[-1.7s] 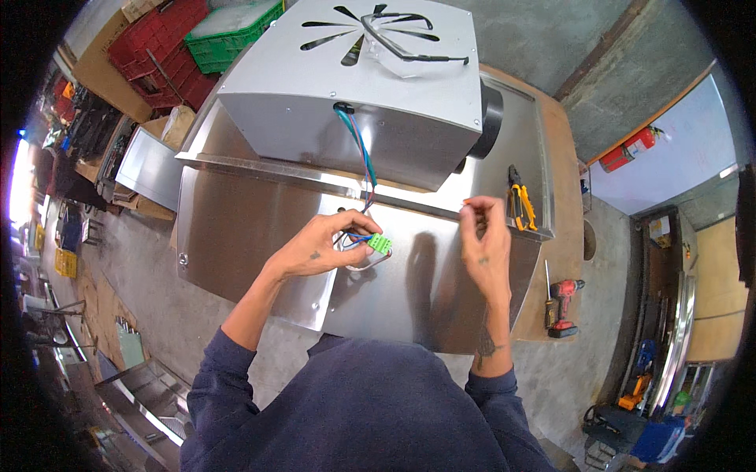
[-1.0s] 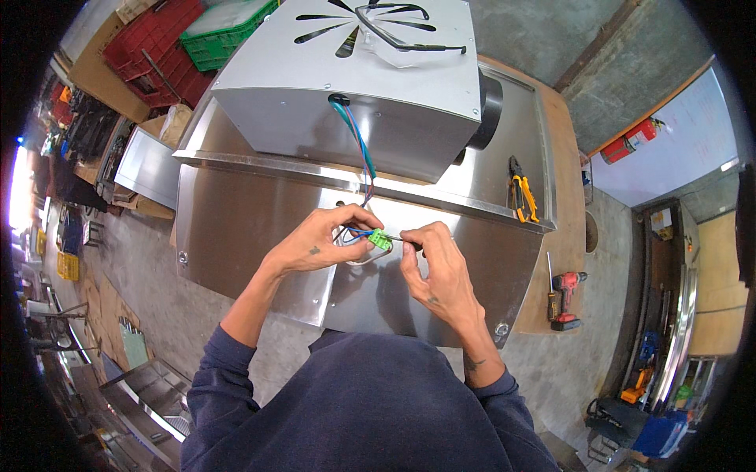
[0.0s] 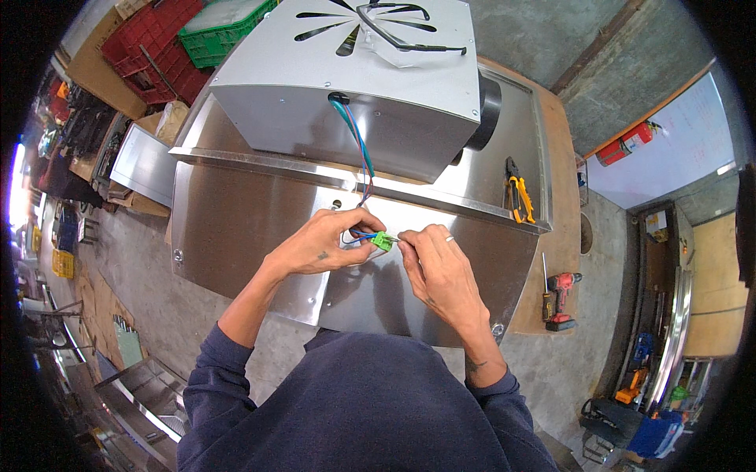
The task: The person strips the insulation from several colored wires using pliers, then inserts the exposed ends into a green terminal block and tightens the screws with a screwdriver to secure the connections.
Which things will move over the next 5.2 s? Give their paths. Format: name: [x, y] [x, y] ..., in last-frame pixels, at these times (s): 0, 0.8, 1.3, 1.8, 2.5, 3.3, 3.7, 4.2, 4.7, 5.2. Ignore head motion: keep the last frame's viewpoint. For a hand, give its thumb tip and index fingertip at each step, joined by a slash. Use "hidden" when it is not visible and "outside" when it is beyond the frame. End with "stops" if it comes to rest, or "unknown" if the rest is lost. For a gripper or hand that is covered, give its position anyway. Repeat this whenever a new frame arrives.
right hand: [402, 250]/[405, 238] [404, 246]/[412, 240] [400, 244]/[414, 241] [399, 243]/[414, 241] [398, 244]/[410, 239] [398, 249]/[412, 241] [396, 254]/[407, 246] [400, 239]/[415, 245] [400, 249]/[416, 245] [403, 235]/[412, 259]

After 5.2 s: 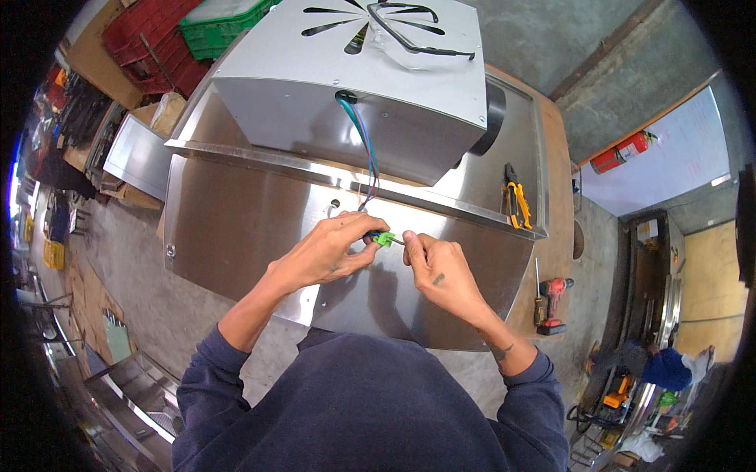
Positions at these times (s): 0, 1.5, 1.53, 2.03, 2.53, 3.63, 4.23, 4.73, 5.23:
green terminal block: [384, 238] [388, 249] [389, 249] [375, 270] [391, 269] [384, 270] [375, 271] stops
small black and orange screwdriver: [404, 243] [411, 252] [412, 252] [395, 276] [406, 272] [401, 272] [393, 271] stops
bundle of colored wires: [372, 189] [371, 199] [370, 197] [364, 202] [365, 202] [345, 214] stops
left hand: [374, 250]/[383, 229] [363, 236]/[370, 220] [364, 232]/[369, 215] [365, 258]/[370, 262] [336, 236]/[332, 223] [330, 255]/[336, 251] [323, 248]/[326, 248] stops
right hand: [404, 237]/[412, 262] [391, 250]/[390, 248] [392, 249]/[390, 247] [379, 275]/[377, 273] [394, 270]/[389, 274] [387, 271]/[384, 272] [377, 271]/[376, 272] stops

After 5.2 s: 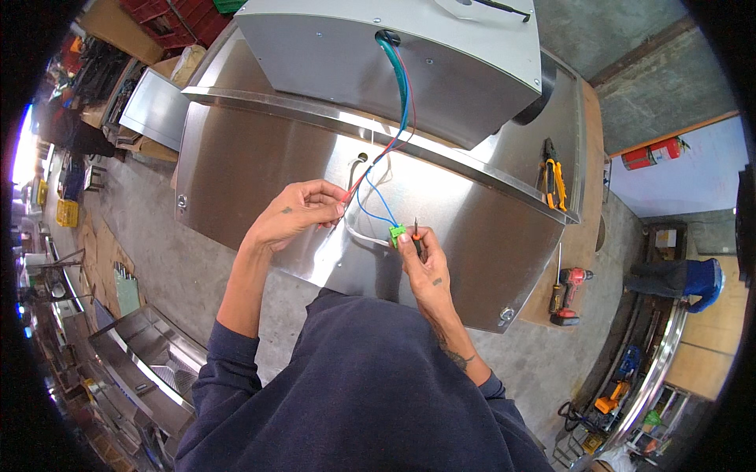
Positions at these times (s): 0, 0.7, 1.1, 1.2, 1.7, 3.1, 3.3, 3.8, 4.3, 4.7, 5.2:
green terminal block: [398, 235] [396, 238] [399, 236] [399, 235] [395, 241] [377, 254] [366, 249] [363, 250] [360, 249] [363, 242] [367, 245]
small black and orange screwdriver: [418, 238] [416, 240] [419, 238] [419, 238] [415, 241] [397, 247] [393, 247] [391, 243] [411, 241] [405, 235] [409, 233]
bundle of colored wires: [372, 166] [366, 167] [363, 168] [362, 167] [367, 169] [376, 175] [375, 172] [402, 182] [398, 175] [400, 170] [406, 172]
left hand: [343, 208]/[346, 200] [332, 208]/[332, 197] [329, 211]/[327, 212] [329, 209]/[327, 211] [338, 212]/[338, 213] [343, 216]/[349, 216] [337, 216]/[346, 216] [362, 234]/[370, 229] [367, 230]/[371, 223] [367, 247]/[372, 221] [369, 257]/[373, 219]
right hand: [399, 235]/[399, 235] [398, 240]/[398, 240] [400, 237]/[401, 237] [401, 237]/[402, 237] [396, 243]/[396, 241] [377, 261]/[387, 235] [371, 255]/[381, 240] [367, 245]/[374, 239] [380, 242]/[386, 238] [373, 234]/[376, 235] [377, 234]/[378, 235]

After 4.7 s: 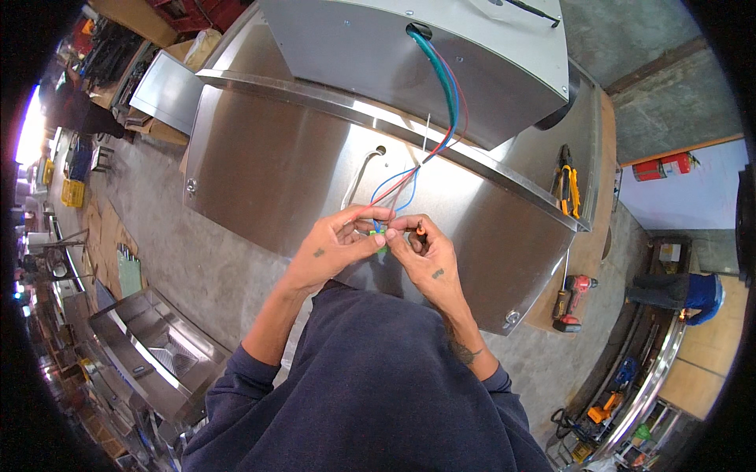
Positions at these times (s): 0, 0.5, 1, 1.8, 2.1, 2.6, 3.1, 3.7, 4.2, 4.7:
green terminal block: [378, 237] [381, 241] [384, 241] [392, 234] [392, 234] [400, 232] [402, 234] [403, 228] [411, 240] [409, 240]
small black and orange screwdriver: [421, 232] [425, 230] [426, 232] [426, 227] [424, 226] [433, 225] [435, 222] [434, 221] [440, 260] [431, 249]
bundle of colored wires: [419, 166] [425, 169] [429, 170] [436, 165] [435, 167] [443, 166] [444, 167] stops
left hand: [382, 242]/[387, 216] [383, 253]/[389, 215] [384, 253]/[388, 214] [389, 242]/[374, 214] [392, 242]/[375, 225] [400, 241]/[393, 223] [400, 243]/[394, 225] [402, 240]/[400, 216] [411, 256]/[414, 224] [412, 255]/[418, 227]
right hand: [388, 230]/[390, 230] [392, 230]/[393, 230] [395, 229]/[395, 229] [400, 221]/[399, 225] [402, 222]/[401, 226] [409, 224]/[409, 228] [410, 219]/[411, 225] [429, 227]/[424, 223] [431, 267]/[438, 251] [432, 267]/[435, 251]

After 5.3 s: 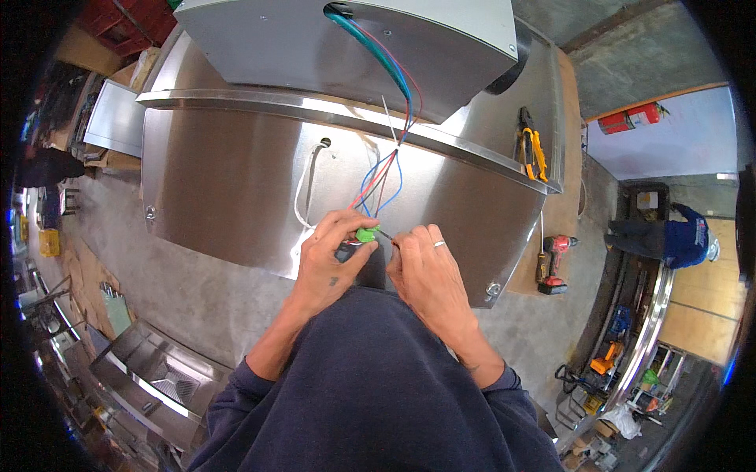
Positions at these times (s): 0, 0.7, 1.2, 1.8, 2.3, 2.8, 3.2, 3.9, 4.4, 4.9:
small black and orange screwdriver: [391, 240] [385, 235] [385, 234] [394, 237] [393, 236] [392, 237] [386, 237] [383, 235] [393, 240] [400, 212]
right hand: [393, 254]/[399, 240] [391, 246]/[404, 244] [393, 243]/[407, 243] [391, 242]/[405, 239] [393, 241]/[408, 241] [391, 243]/[403, 241] [390, 247]/[403, 250] [384, 246]/[393, 247] [396, 239]/[392, 246] [378, 205]/[387, 212]

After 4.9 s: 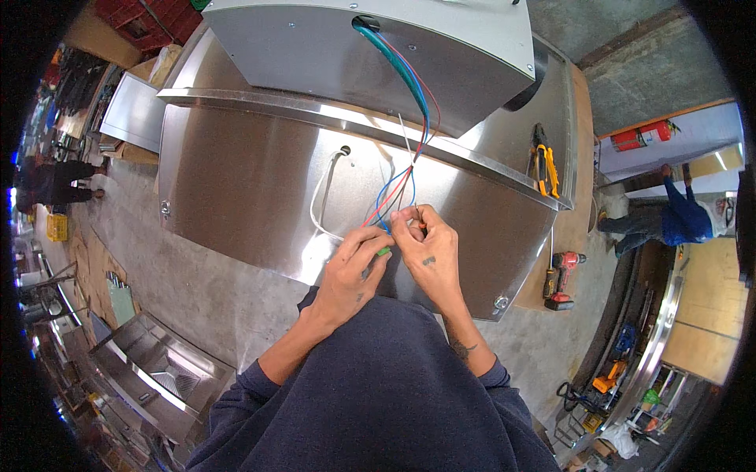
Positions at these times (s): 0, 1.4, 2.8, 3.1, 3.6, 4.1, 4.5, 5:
green terminal block: [384, 249] [386, 235] [379, 240] [379, 235] [379, 236] [379, 236] [380, 235] [388, 229]
small black and orange screwdriver: [415, 222] [406, 244] [403, 249] [402, 241] [403, 242] [403, 242] [405, 243] [411, 237]
left hand: [386, 259]/[390, 239] [373, 223]/[367, 214] [366, 221]/[372, 215] [368, 214]/[371, 200] [371, 219]/[372, 204] [377, 223]/[375, 207] [377, 226]/[374, 211] [377, 217]/[377, 190]
right hand: [394, 215]/[402, 222] [384, 238]/[386, 233] [379, 240]/[381, 235] [376, 240]/[380, 231] [376, 240]/[380, 233] [376, 240]/[381, 233] [376, 238]/[381, 233] [385, 233]/[387, 228]

